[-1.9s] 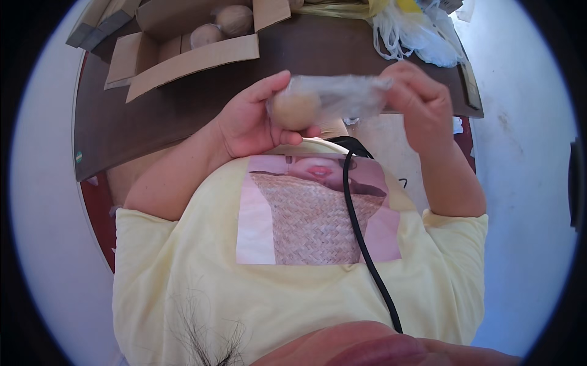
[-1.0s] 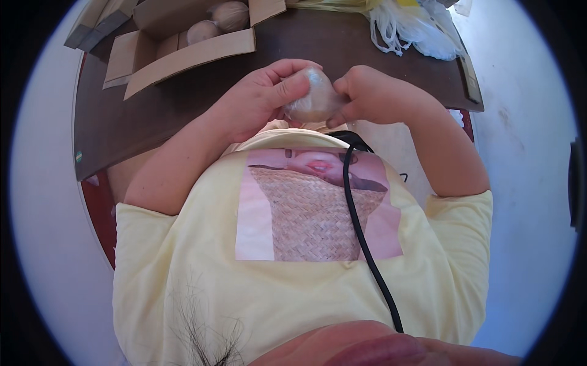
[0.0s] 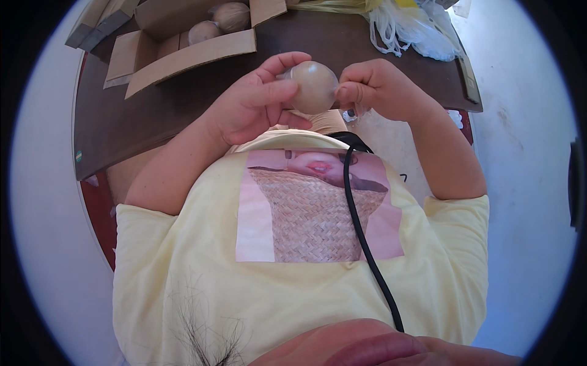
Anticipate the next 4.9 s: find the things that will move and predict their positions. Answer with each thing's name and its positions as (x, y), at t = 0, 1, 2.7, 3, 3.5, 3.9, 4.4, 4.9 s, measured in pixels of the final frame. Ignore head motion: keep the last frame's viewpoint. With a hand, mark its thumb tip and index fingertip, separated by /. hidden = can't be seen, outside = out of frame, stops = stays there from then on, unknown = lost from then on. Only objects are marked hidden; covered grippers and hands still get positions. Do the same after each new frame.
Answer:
potato wrapped in clear plastic: (312, 88) (314, 107) (241, 7) outside (174, 31) (171, 39) (178, 42) (177, 39)
left hand: (287, 73)/(311, 67) (291, 83)/(321, 82) (232, 36)/outside (171, 21)/outside (175, 42)/(174, 34) (183, 30)/(168, 47) (187, 28)/(177, 48) (179, 48)/(178, 48)
right hand: (332, 91)/(343, 104) (327, 80)/(326, 81) (249, 38)/outside (182, 12)/outside (184, 28)/(180, 4) (215, 42)/(209, 32) (219, 40)/(201, 36) (223, 38)/(203, 36)

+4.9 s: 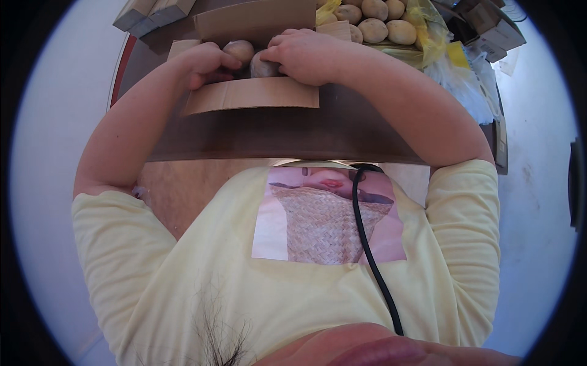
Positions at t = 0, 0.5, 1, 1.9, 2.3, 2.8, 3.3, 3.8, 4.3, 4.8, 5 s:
potato wrapped in clear plastic: (238, 53) (236, 56) (226, 59) (230, 54) (232, 55) (242, 56) (242, 51) stops
left hand: (239, 64)/(237, 61) (224, 61)/(227, 36) (213, 60)/(215, 40) (218, 69)/(225, 39) (220, 70)/(229, 41) (227, 69)/(247, 38) (226, 62)/(241, 34) (233, 53)/(239, 34) (378, 85)/(368, 72) (395, 119)/(395, 111) (397, 119)/(398, 110)
right hand: (285, 68)/(266, 60) (264, 59)/(254, 53) (241, 51)/(228, 47) (278, 77)/(251, 57) (285, 79)/(255, 55) (293, 68)/(268, 48) (301, 58)/(284, 37) (317, 129)/(304, 101) (473, 77)/(472, 71) (445, 52)/(448, 51) (441, 56)/(444, 55)

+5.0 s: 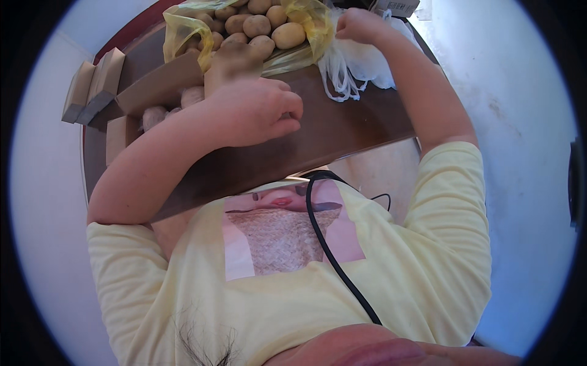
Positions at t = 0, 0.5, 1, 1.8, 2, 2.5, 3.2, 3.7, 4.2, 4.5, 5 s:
small clear plastic bag: hidden hidden (335, 55) (292, 113) (290, 130) (309, 136) (300, 152) (296, 151) (295, 157) (292, 157) (299, 142)
left hand: (289, 127)/(288, 117) (280, 137)/(280, 127) (280, 152)/(290, 131) (274, 120)/(281, 123) (281, 130)/(286, 134) (282, 141)/(289, 141) (271, 129)/(280, 134) (256, 113)/(266, 114) (260, 114)/(270, 116) (260, 115)/(270, 117) (269, 118)/(280, 124)
right hand: (339, 35)/(344, 32) (329, 22)/(334, 24) (355, 43)/(341, 46) (357, 106)/(354, 81) (307, 135)/(304, 109) (335, 98)/(327, 98) (331, 127)/(326, 120) (314, 190)/(314, 166) (320, 175)/(300, 167) (317, 175)/(299, 171) (317, 113)/(311, 111)

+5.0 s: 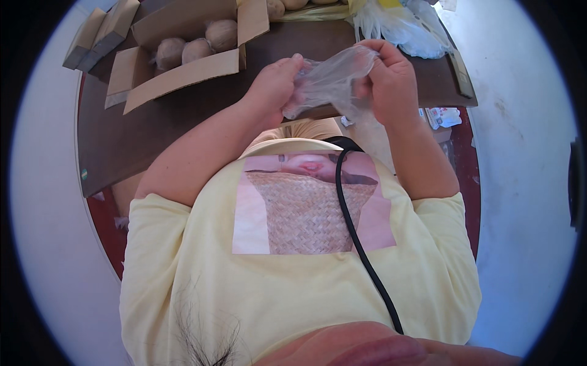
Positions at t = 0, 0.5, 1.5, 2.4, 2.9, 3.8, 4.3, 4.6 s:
small clear plastic bag: (330, 82) (349, 67) (322, 89) (326, 76) (325, 56) (331, 55) (326, 54) (316, 62)
yellow-brown potato: (274, 9) (274, 9) (274, 9) (274, 9) (274, 9) outside outside (335, 44)
left hand: (300, 58)/(309, 67) (365, 83)/(334, 65) (307, 54)/(300, 59) (313, 66)/(305, 77) (300, 36)/(307, 53) (295, 33)/(302, 45) (295, 35)/(302, 48) (300, 37)/(305, 49)
right hand: (358, 52)/(351, 50) (353, 39)/(351, 35) (363, 89)/(348, 59) (374, 100)/(335, 37) (365, 78)/(333, 27) (264, 10)/(273, 4) outside (337, 41)/(331, 38)

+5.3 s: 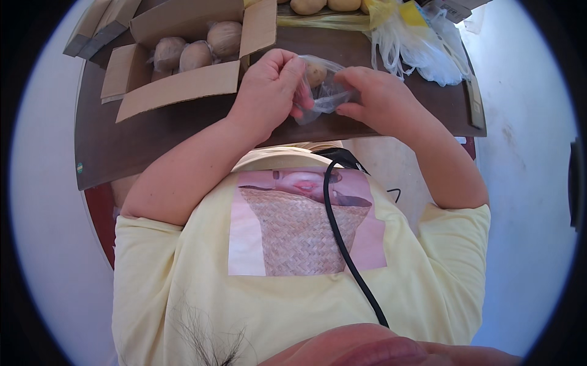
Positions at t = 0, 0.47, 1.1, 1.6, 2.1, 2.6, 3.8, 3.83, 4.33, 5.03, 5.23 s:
small clear plastic bag: (321, 90) (321, 87) (316, 86) (320, 72) (328, 77) (335, 86) (334, 81) (334, 82) (330, 81) (332, 72) (313, 72)
yellow-brown potato: (315, 74) (319, 80) (322, 82) (310, 83) (312, 93) (322, 99) (315, 95) (316, 95) (315, 95) (322, 85) (301, 91)
left hand: (301, 58)/(304, 69) (310, 58)/(306, 58) (329, 58)/(327, 51) (294, 25)/(279, 29) (290, 45)/(285, 46) (275, 65)/(285, 69) (292, 70)/(295, 60) (292, 69)/(294, 59) (298, 63)/(310, 45) (285, 76)/(308, 105) (253, 61)/(337, 104)
right hand: (343, 110)/(341, 81) (327, 115)/(324, 98) (328, 130)/(325, 87) (352, 106)/(357, 101) (380, 89)/(382, 82) (388, 85)/(382, 76) (379, 77)/(385, 71) (379, 75)/(383, 68) (369, 65)/(351, 47) (330, 51)/(349, 54) (306, 44)/(333, 51)

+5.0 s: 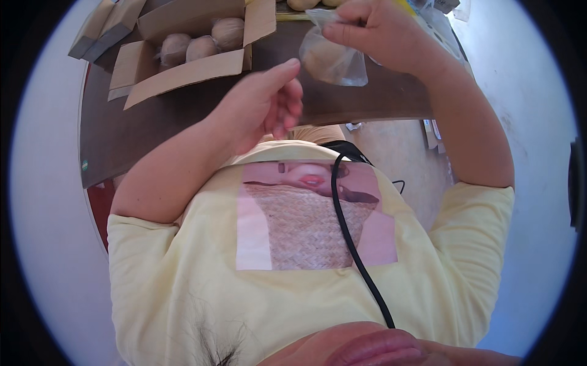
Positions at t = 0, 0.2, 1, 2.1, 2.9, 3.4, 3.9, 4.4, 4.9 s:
small clear plastic bag: (332, 53) (316, 50) (335, 90) (318, 108) (322, 100) (313, 107) (317, 104) (324, 97) (316, 91)
yellow-brown potato: (325, 60) (308, 60) (317, 106) (312, 108) (318, 98) (310, 107) (316, 105) (322, 92) (314, 90)
left hand: (290, 58)/(311, 87) (260, 46)/(339, 82) (298, 70)/(324, 81) (311, 86)/(315, 92) (316, 110)/(313, 84) (308, 99)/(312, 92) (305, 93)/(315, 91) (309, 108)/(311, 78) (314, 119)/(306, 68)
right hand: (329, 34)/(347, 38) (308, 24)/(333, 32) (354, 65)/(355, 74) (348, 111)/(347, 102) (337, 128)/(349, 122) (342, 119)/(351, 117) (339, 120)/(353, 121) (343, 97)/(349, 107) (335, 89)/(336, 102)

